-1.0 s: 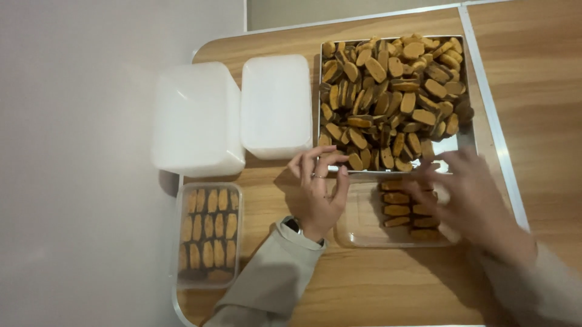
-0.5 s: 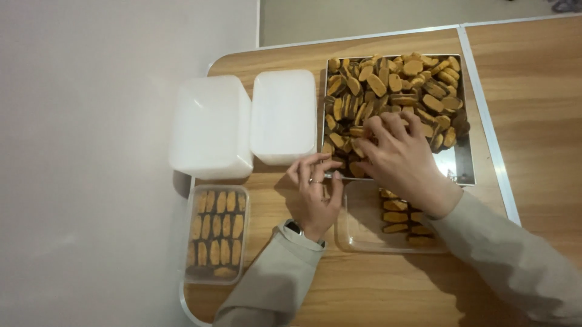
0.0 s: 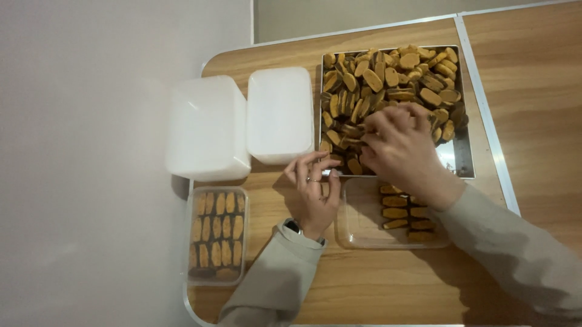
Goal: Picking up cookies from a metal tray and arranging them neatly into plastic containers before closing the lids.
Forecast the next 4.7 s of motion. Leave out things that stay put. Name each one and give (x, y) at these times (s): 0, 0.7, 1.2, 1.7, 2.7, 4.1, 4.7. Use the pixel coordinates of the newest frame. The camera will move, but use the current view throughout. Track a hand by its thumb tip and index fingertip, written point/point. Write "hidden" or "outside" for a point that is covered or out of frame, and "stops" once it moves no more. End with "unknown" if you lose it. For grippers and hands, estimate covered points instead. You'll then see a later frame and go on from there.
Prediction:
oval chocolate-edged cookie: (395, 223) (395, 223) (395, 223) (395, 223) (360, 216) stops
oval golden sandwich cookie: hidden (391, 236) (386, 229) (386, 232) (373, 236) hidden hidden
right hand: (361, 144)/(373, 146) (410, 243)/(410, 228) (398, 234)/(403, 228) (396, 226)/(395, 216) (366, 239)/(374, 227) (379, 149)/(397, 138) (394, 242)/(395, 230)

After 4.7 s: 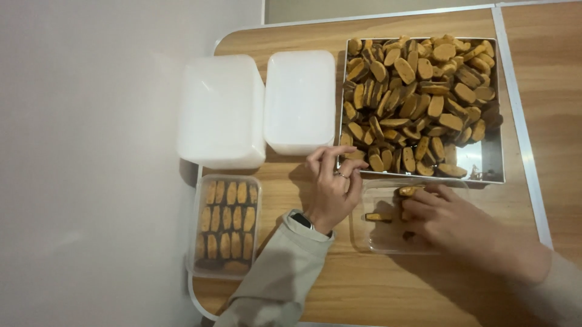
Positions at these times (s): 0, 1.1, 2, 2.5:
oval chocolate-edged cookie: (378, 217) (378, 215) (405, 231) (414, 230)
right hand: (409, 242)/(410, 230) (387, 225)/(392, 213) (411, 250)/(395, 232) (423, 244)/(414, 222)

